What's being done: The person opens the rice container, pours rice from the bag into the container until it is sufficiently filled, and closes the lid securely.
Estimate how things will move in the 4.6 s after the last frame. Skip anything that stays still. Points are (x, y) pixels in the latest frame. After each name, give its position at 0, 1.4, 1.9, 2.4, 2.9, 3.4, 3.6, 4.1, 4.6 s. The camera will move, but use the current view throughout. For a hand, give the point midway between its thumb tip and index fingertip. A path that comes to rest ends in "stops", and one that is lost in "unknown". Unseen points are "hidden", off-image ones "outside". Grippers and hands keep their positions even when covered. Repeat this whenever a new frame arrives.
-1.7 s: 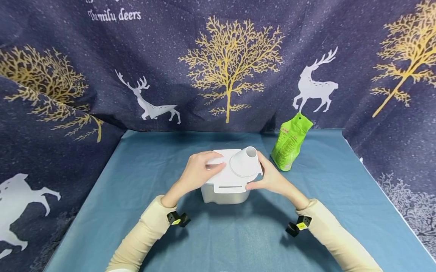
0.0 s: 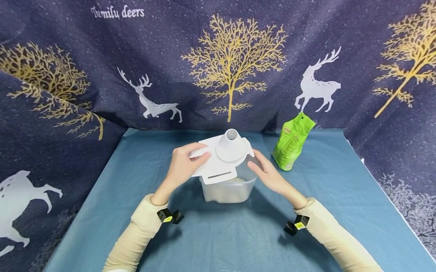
white container lid with measuring cup: (221, 156) (190, 146) (183, 148) (181, 155) (181, 158) stops
left hand: (207, 151) (179, 143) (172, 145) (172, 153) (172, 156) (172, 158) stops

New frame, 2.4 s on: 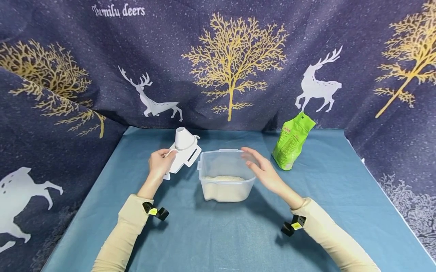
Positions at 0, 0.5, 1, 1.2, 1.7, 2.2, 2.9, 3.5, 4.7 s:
left hand: (172, 151) (173, 155) (172, 157) (172, 158) (171, 159) (171, 160) (173, 162) (179, 154) (205, 151)

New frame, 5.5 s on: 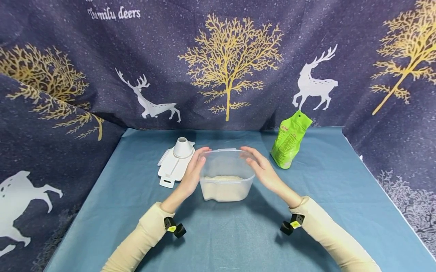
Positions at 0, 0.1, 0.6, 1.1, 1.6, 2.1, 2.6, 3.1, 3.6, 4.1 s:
right hand: (244, 153) (246, 152) (255, 151) (259, 160) (271, 163) (279, 170) (286, 160) (283, 158) (282, 153) (282, 151)

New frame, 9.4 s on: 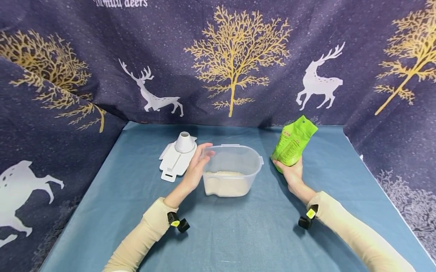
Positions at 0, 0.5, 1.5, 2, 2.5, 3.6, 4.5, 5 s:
right hand: (283, 155) (282, 157) (281, 158) (280, 161) stops

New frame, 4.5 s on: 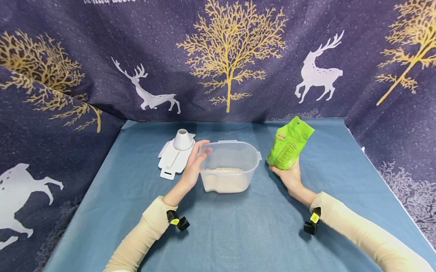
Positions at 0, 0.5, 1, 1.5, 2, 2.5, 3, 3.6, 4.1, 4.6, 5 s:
green rice bag: (289, 144) (289, 145) (287, 147) (286, 147) (283, 150) (283, 151) (283, 150) (288, 146) (297, 137) (295, 132) (297, 126)
right hand: (279, 159) (277, 159) (275, 162) (274, 162) (271, 165) (271, 164) (270, 166) (273, 160) (279, 155) stops

